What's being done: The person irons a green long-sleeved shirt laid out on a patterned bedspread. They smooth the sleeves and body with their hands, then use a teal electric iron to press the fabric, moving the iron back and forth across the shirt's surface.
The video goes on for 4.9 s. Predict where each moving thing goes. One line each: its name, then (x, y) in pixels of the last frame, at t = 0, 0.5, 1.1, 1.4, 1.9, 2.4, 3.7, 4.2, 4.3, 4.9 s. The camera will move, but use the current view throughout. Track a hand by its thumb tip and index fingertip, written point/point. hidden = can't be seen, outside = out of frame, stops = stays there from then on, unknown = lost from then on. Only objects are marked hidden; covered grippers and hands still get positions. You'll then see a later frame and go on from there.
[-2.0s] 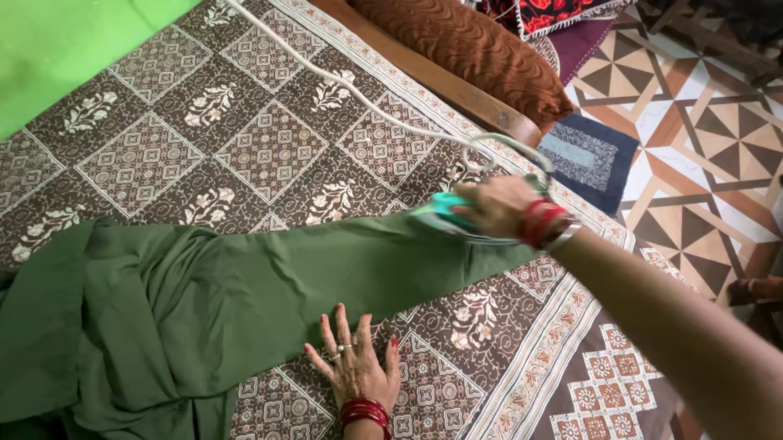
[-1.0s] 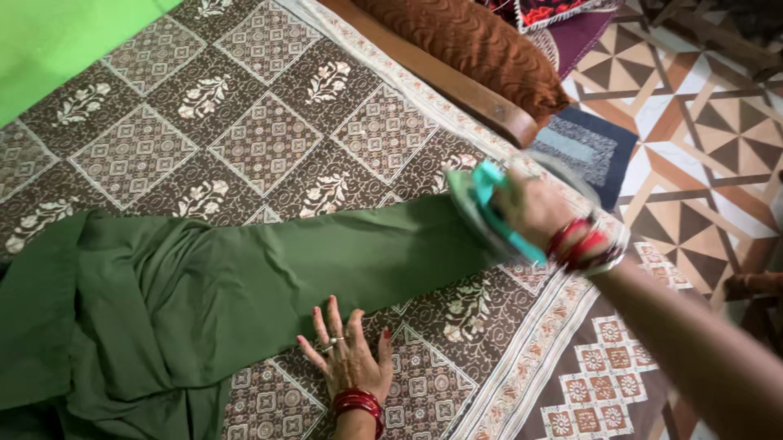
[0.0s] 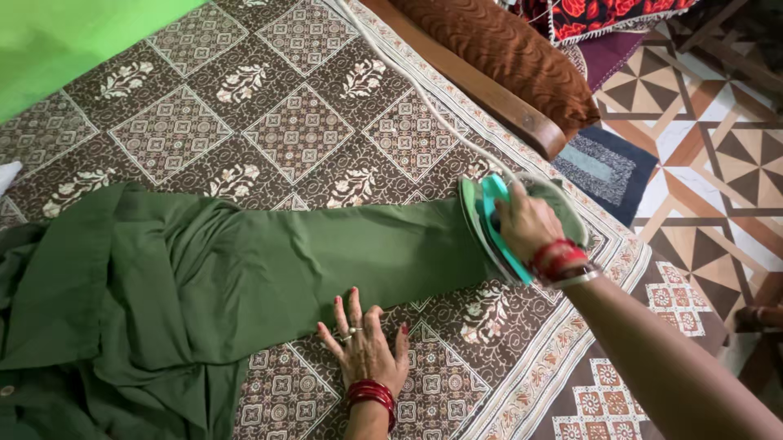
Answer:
teal electric iron: (495, 227) (462, 220) (440, 297) (408, 243) (326, 270) (287, 330) (269, 258) (316, 258) (307, 243) (351, 298)
left hand: (399, 325)/(377, 310) (400, 323)/(373, 310) (336, 342)/(321, 313) (284, 364)/(262, 343) (272, 371)/(245, 360) (265, 371)/(242, 362) (265, 374)/(234, 359) (266, 370)/(235, 350) stops
right hand: (501, 200)/(505, 206) (464, 187)/(475, 195) (446, 267)/(458, 269) (411, 208)/(423, 212) (330, 239)/(346, 242) (301, 310)/(318, 307) (274, 234)/(294, 232) (315, 226)/(323, 214) (305, 213)/(321, 208) (366, 278)/(379, 274)

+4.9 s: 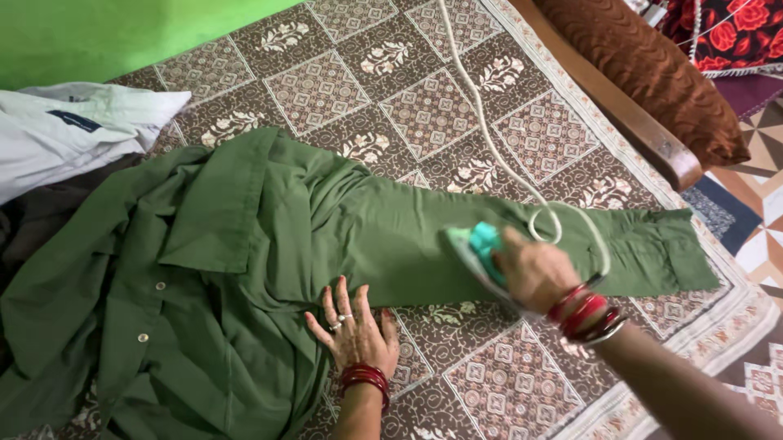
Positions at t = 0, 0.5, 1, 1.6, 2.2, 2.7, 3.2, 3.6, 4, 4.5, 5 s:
teal electric iron: (491, 265) (514, 228) (514, 78) (497, 87) (488, 88) stops
green long-sleeved shirt: (235, 276) (235, 276) (235, 276) (235, 276) (235, 276) (235, 276) (235, 276) (246, 291) (257, 368) (334, 364) (380, 348)
left hand: (384, 314)/(362, 287) (382, 317)/(359, 288) (385, 317)/(361, 291) (391, 316)/(363, 288) (385, 324)/(363, 299) (389, 316)/(363, 288) (388, 315)/(359, 284) (386, 315)/(360, 277) (317, 288)/(278, 226) (371, 273)/(332, 257) outside/(589, 422)
right hand: (498, 254)/(509, 253) (523, 204)/(529, 208) (528, 77)/(537, 68) (505, 115)/(509, 92) (507, 107)/(507, 94) (505, 110)/(507, 95) (457, 174)/(455, 163) (438, 218)/(437, 198) (564, 268)/(550, 253) (768, 298)/(729, 274) (724, 272)/(727, 269)

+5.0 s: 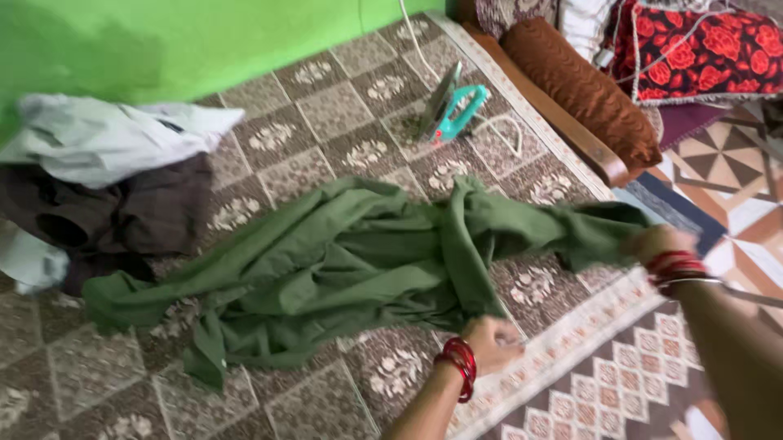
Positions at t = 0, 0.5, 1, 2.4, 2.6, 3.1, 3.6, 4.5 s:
green long-sleeved shirt: (355, 269) (362, 281) (362, 283) (356, 258) (375, 260) (376, 265) (369, 283) (349, 241)
left hand: (521, 348)/(515, 340) (345, 213)/(339, 188) (344, 220)/(336, 217) (491, 302)/(492, 297) (542, 325)/(547, 316) (303, 214)/(289, 171) (259, 238)/(255, 231) (295, 353)/(309, 332)
right hand: (640, 245)/(644, 243) (466, 201)/(483, 181) (525, 216)/(522, 207) (609, 217)/(609, 217) (619, 206)/(623, 192) (472, 212)/(463, 192) (392, 200)/(390, 182) (455, 342)/(447, 323)

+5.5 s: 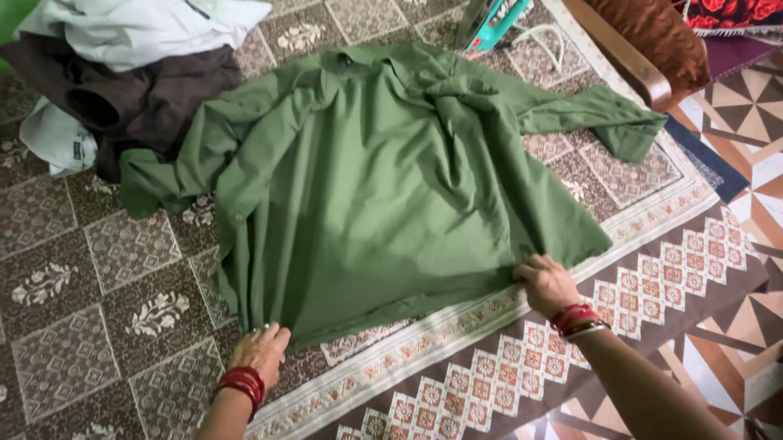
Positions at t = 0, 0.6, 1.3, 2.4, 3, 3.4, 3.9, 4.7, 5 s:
teal electric iron: (492, 21) (492, 21) (492, 21) (492, 24) (445, 181) (418, 176) (383, 123) (393, 106) (393, 181)
green long-sleeved shirt: (385, 196) (386, 192) (379, 179) stops
left hand: (274, 354)/(282, 338) (455, 252)/(457, 214) (447, 205)/(435, 170) (428, 190)/(409, 160) (366, 211)/(358, 188) (353, 243)/(337, 202) (343, 245)/(320, 206) (350, 244)/(326, 207) (352, 243)/(328, 208)
right hand: (527, 275)/(516, 276) (561, 222)/(578, 209) (572, 152)/(574, 141) (512, 10)/(516, 6) (438, 163)/(450, 156) (418, 158)/(429, 153) (378, 104)/(390, 103) (390, 91)/(402, 89) (392, 173)/(406, 165)

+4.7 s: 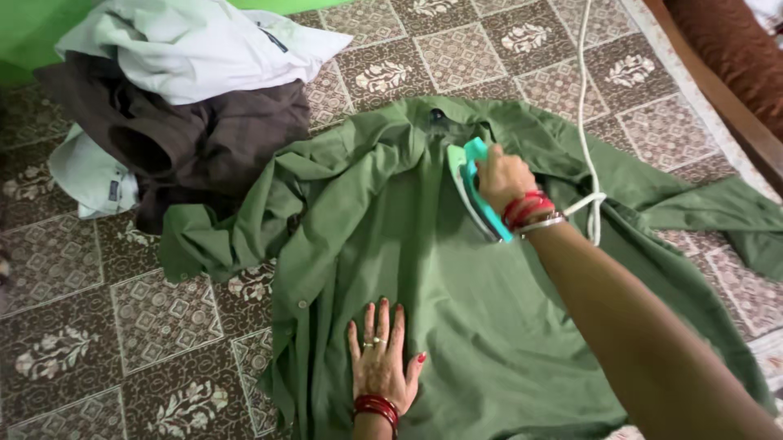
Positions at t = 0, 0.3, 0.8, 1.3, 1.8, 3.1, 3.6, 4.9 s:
teal electric iron: (478, 189) (474, 281) (490, 255) (444, 193) (434, 186) (394, 189) (459, 159) (417, 153)
green long-sleeved shirt: (459, 281) (459, 281) (451, 274) (441, 235) (446, 253) (442, 239) stops
left hand: (420, 357)/(395, 309) (421, 354)/(397, 310) (365, 164)/(351, 148) (328, 82)/(330, 66) (347, 195)/(355, 150) (331, 178)/(332, 166) (331, 185)/(337, 160) (351, 162)/(307, 145)
right hand: (475, 170)/(489, 168) (473, 271)/(489, 260) (495, 237)/(511, 233) (443, 170)/(454, 161) (421, 162)/(435, 158) (381, 170)/(396, 160) (454, 130)/(467, 127) (403, 120)/(423, 119)

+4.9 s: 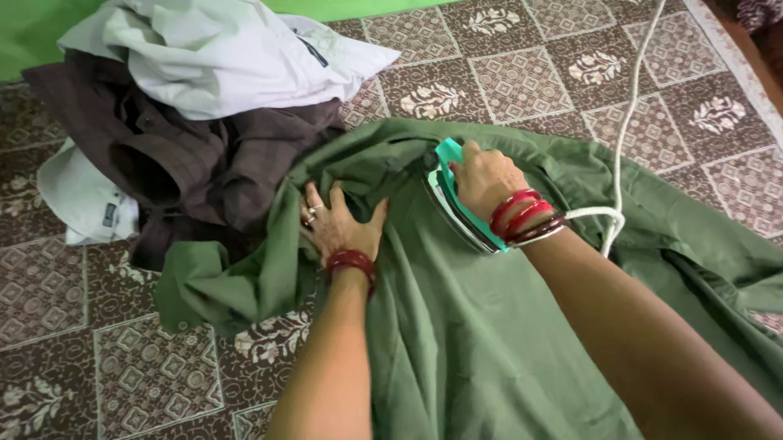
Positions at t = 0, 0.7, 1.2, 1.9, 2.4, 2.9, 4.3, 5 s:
teal electric iron: (461, 198) (462, 259) (431, 206) (433, 203) (455, 174) (501, 188) (464, 224) (459, 278)
green long-sleeved shirt: (483, 306) (473, 300) (470, 278) (481, 295) (481, 295) (481, 295) (505, 317) (509, 349)
left hand: (384, 203)/(336, 181) (367, 165)/(348, 103) (356, 122)/(355, 105) (388, 257)/(357, 244) (375, 252)/(352, 245) (359, 250)/(351, 251) (367, 294)/(337, 302) (284, 358)/(274, 345)
right hand: (450, 162)/(471, 160) (463, 242)/(481, 233) (424, 179)/(442, 175) (420, 174)/(438, 169) (448, 139)/(460, 141) (499, 147)/(518, 148) (455, 191)/(471, 187) (452, 254)/(468, 242)

